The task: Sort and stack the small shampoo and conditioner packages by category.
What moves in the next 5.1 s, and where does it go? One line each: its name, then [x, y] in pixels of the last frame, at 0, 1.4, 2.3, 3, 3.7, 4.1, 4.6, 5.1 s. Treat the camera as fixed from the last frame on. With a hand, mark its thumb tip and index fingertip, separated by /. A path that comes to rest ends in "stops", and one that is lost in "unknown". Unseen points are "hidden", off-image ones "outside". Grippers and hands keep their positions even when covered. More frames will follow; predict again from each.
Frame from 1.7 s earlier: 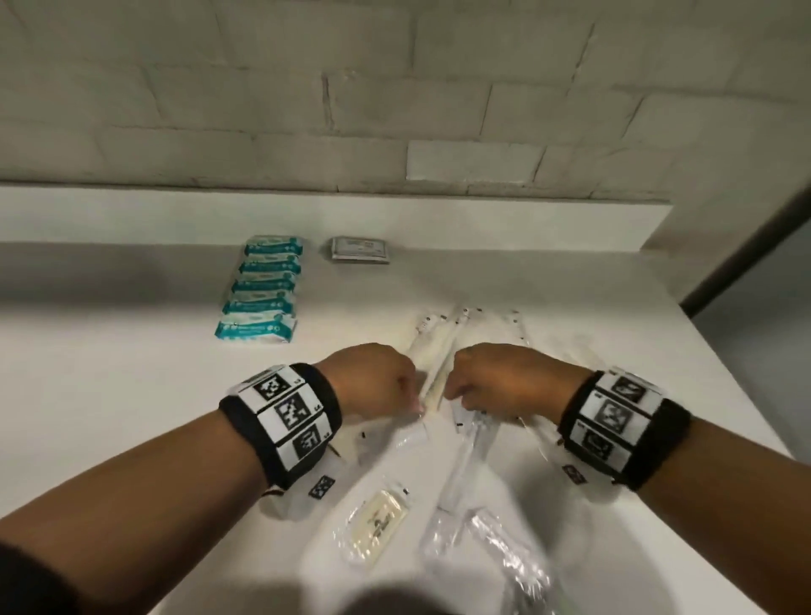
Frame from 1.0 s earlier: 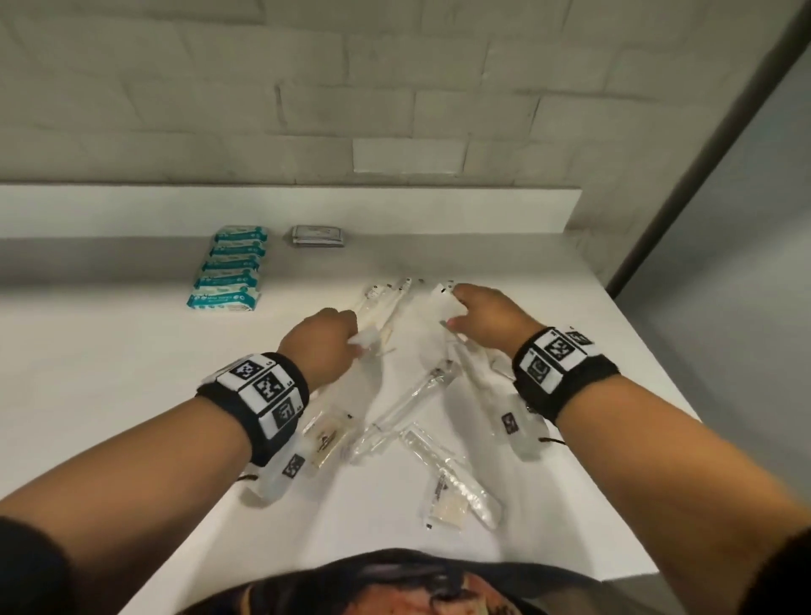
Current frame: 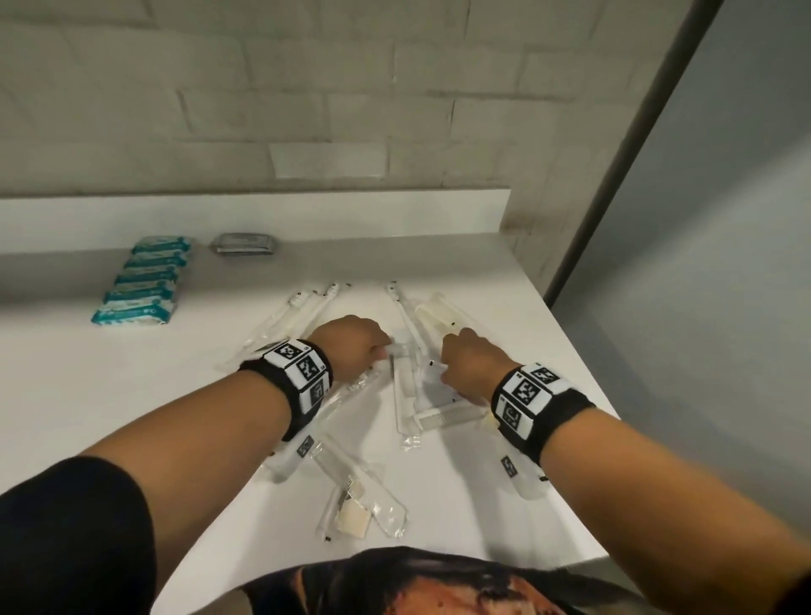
stack of white sachets: [437, 372] [418, 384] [426, 302] [300, 288] [171, 300] [219, 295] [218, 284] [257, 280]
left hand: [388, 346]/[375, 357] [407, 322]/[387, 317] [415, 279]/[432, 283] [314, 300]/[322, 268] [186, 296]/[209, 281] [191, 285]/[220, 288] [229, 294]/[244, 275] [257, 295]/[256, 272]
right hand: [444, 370]/[450, 353] [432, 402]/[422, 370] [434, 307]/[448, 295] [348, 284]/[307, 272] [143, 304]/[161, 266] [234, 283]/[243, 266] [264, 264]/[262, 248] [255, 279]/[258, 265]

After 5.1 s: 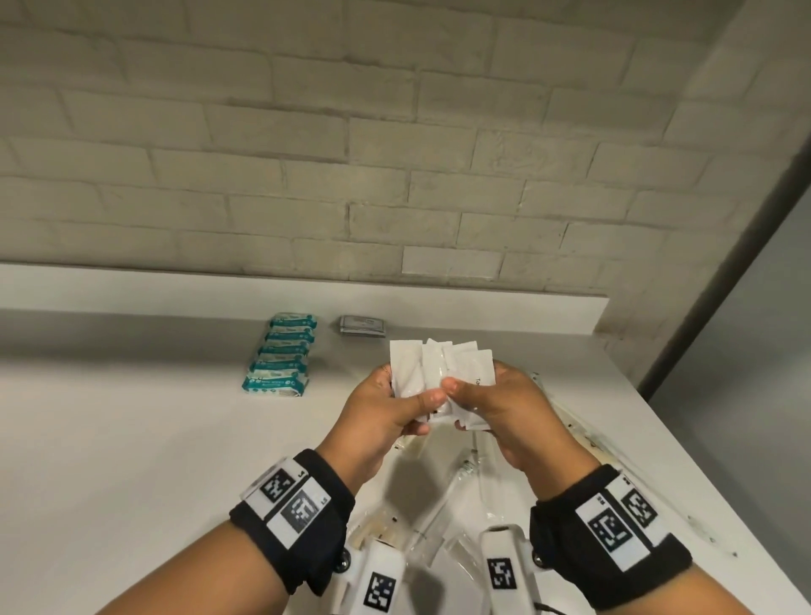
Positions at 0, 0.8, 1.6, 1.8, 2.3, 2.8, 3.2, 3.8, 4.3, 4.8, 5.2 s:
stack of white sachets: [440, 378] [423, 369] [451, 375] [484, 356] [409, 374] [400, 376] [405, 402] [340, 375] [370, 385] [367, 351] [366, 352]
left hand: [441, 392]/[431, 368] [408, 372]/[429, 362] [443, 388]/[434, 385] [414, 354]/[420, 368] [421, 360]/[445, 359] [422, 377]/[428, 369] [426, 374]/[440, 374] [342, 334]/[357, 347] [352, 386]/[359, 362] [360, 362]/[355, 355] [356, 363]/[354, 353]
right hand: [445, 379]/[443, 365] [437, 379]/[443, 351] [454, 366]/[436, 352] [472, 339]/[470, 329] [400, 397]/[439, 325] [392, 449]/[405, 303] [391, 444]/[370, 318] [345, 385]/[345, 382] [365, 381]/[367, 382] [370, 365]/[375, 360] [371, 363]/[376, 359]

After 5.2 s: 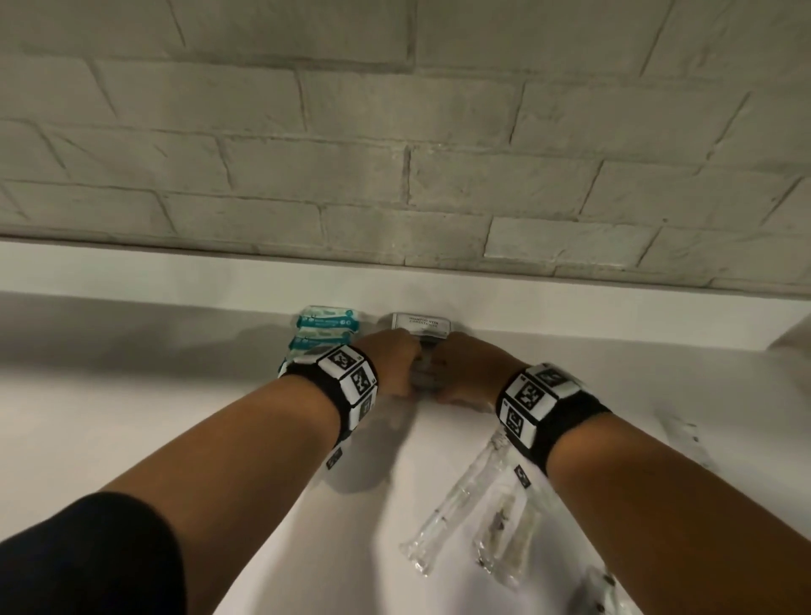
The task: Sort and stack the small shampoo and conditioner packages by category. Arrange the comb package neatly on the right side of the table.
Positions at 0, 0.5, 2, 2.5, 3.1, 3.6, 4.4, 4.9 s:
left hand: [414, 391]/[410, 373] [437, 395]/[426, 385] [488, 610]/[472, 596] outside outside outside outside outside
right hand: [435, 393]/[442, 383] [518, 460]/[497, 439] outside outside outside outside outside outside

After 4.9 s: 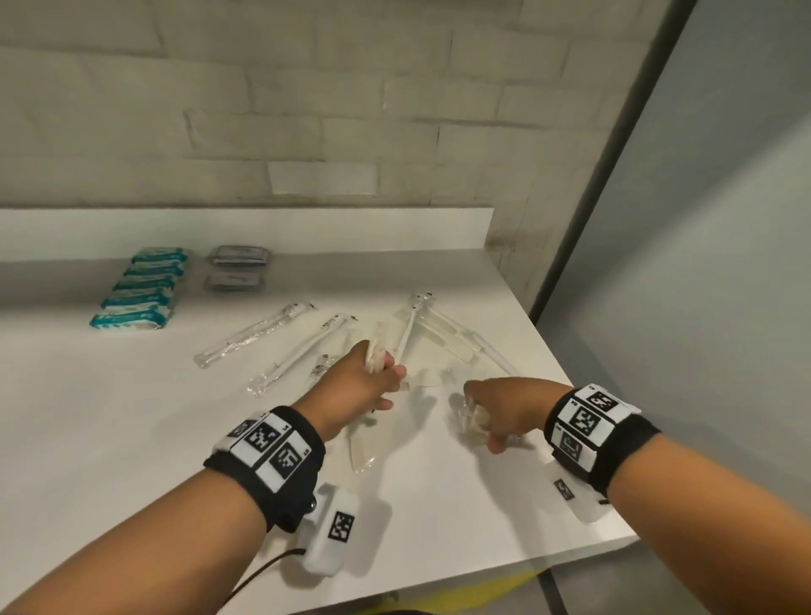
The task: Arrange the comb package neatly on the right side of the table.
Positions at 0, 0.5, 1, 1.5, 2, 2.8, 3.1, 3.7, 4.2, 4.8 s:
bunch of cream packets in clear wrappers: [376, 358] [278, 322] [135, 330] [119, 287] [99, 331] [113, 305] [111, 300] [110, 298] [97, 318] [114, 305]
left hand: [406, 363]/[395, 364] [307, 330]/[324, 306] [149, 283]/[182, 285] [153, 313]/[146, 266] [75, 281]/[126, 298] [125, 305]/[135, 301] [128, 299]/[136, 285] [141, 307]/[141, 290] [110, 311]/[126, 297] [127, 306]/[134, 293]
right hand: [493, 446]/[471, 408] [301, 304]/[296, 285] [209, 290]/[206, 284] [164, 283]/[166, 283] [243, 278]/[245, 287] [217, 317]/[222, 322] [134, 300]/[140, 298] [149, 284]/[143, 261] [216, 275]/[221, 281] [142, 298]/[147, 298]

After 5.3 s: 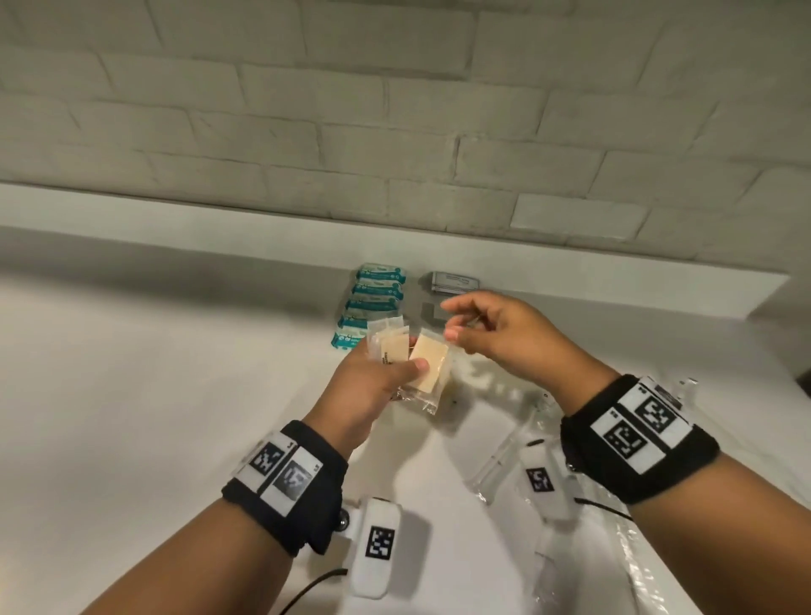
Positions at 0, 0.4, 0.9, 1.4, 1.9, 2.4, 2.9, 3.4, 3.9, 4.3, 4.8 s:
bunch of cream packets in clear wrappers: [405, 359] [377, 364] [370, 364] [380, 349] [385, 354] [394, 362] [424, 352] [459, 365] [451, 375] [431, 360] [438, 376]
left hand: [428, 366]/[425, 343] [404, 363]/[405, 348] [380, 364]/[381, 350] [412, 364]/[415, 345] [417, 366]/[415, 355] [390, 370]/[399, 350] [418, 357]/[419, 344] [418, 363]/[423, 363] [438, 389]/[444, 387] [416, 383]/[400, 339] [442, 407]/[430, 347]
right hand: [444, 336]/[438, 316] [468, 328]/[472, 332] [436, 334]/[430, 339] [432, 350]/[439, 352] [454, 337]/[454, 338] [445, 342]/[453, 345] [433, 353]/[436, 349] [465, 328]/[467, 336] [444, 385]/[457, 388] [436, 378]/[441, 359] [445, 397]/[443, 375]

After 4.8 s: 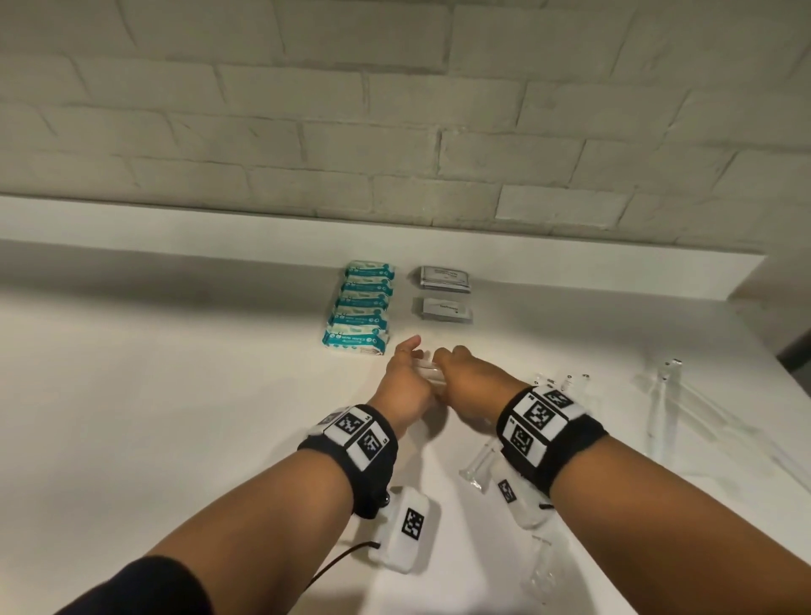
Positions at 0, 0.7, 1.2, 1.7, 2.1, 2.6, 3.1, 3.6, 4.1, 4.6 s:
bunch of cream packets in clear wrappers: [430, 369] [445, 326] [442, 347] stops
toothbrush in clear wrapper: [483, 463] [483, 463] [483, 463] [483, 463] [544, 432] [533, 431] [690, 510] [700, 473] [677, 380] [580, 311]
toothbrush in clear wrapper: hidden hidden hidden [551, 428] [551, 428] [543, 431] [670, 499] [681, 471] [656, 383] [569, 334]
toothbrush in clear wrapper: [542, 552] [542, 552] [542, 552] [542, 552] [542, 552] [544, 524] [598, 493] [600, 487] [576, 421] [544, 372]
toothbrush in clear wrapper: [663, 408] [663, 408] [663, 408] [663, 408] [663, 408] [663, 408] [663, 408] [664, 413] [664, 368] [606, 322]
left hand: [435, 399]/[421, 341] [438, 331]/[445, 333] [433, 343]/[424, 353] [498, 361]/[483, 358] [515, 460]/[491, 423] [489, 455]/[481, 446] [631, 539]/[586, 488] [632, 484]/[602, 478] [637, 412]/[593, 389] [560, 331]/[525, 315]
right hand: [438, 389]/[435, 367] [440, 338]/[437, 341] [456, 349]/[457, 355] [546, 372]/[533, 367] [602, 414]/[583, 405] [607, 454]/[586, 440] [798, 439]/outside [673, 405]/[685, 403] [703, 391]/[688, 377] [616, 327]/[604, 313]

